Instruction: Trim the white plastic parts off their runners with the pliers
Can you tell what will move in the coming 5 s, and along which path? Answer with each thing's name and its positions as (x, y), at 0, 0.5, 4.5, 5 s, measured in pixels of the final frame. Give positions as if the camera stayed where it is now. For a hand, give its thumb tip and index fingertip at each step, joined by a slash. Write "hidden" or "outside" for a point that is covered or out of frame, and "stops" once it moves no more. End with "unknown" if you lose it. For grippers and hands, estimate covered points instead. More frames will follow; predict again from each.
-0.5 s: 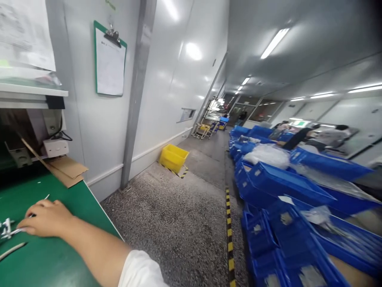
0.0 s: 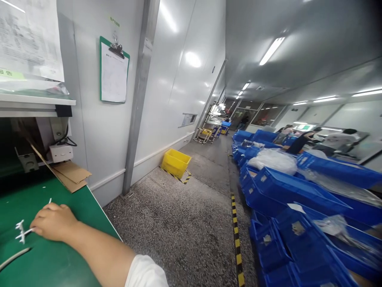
white plastic runner: (24, 231) (36, 225) hidden hidden
right hand: (30, 230)/(32, 230) (43, 224)/(44, 225) unknown

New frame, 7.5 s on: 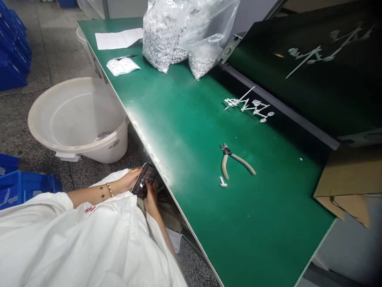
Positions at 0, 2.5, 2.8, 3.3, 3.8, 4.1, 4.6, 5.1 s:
left hand: (144, 169)/(147, 172) (140, 177)/(144, 168) (140, 176)/(144, 168) (141, 173)/(142, 169) (142, 173)/(144, 167) (141, 173)/(143, 167) (141, 171)/(143, 167) (141, 162)/(143, 167)

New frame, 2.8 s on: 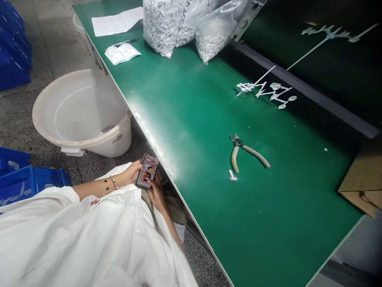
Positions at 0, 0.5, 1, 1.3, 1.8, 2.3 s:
left hand: (143, 170)/(147, 163) (144, 168)/(145, 163) (145, 167)/(148, 162) (144, 167)/(146, 161) (144, 166)/(147, 162) (144, 157)/(146, 161)

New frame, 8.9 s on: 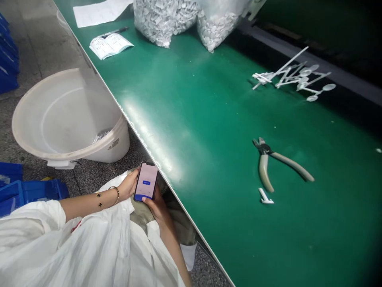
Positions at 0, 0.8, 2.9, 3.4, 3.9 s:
smartphone: (146, 183) (146, 182) (153, 173) (152, 178) (151, 184)
left hand: (141, 168)/(148, 169) (141, 167)/(148, 167) (146, 164)/(159, 162) unknown

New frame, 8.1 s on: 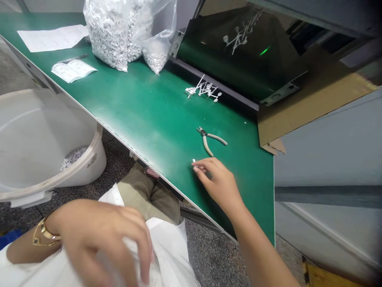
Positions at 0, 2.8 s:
right hand: (197, 168)/(193, 168) (195, 184)/(194, 172)

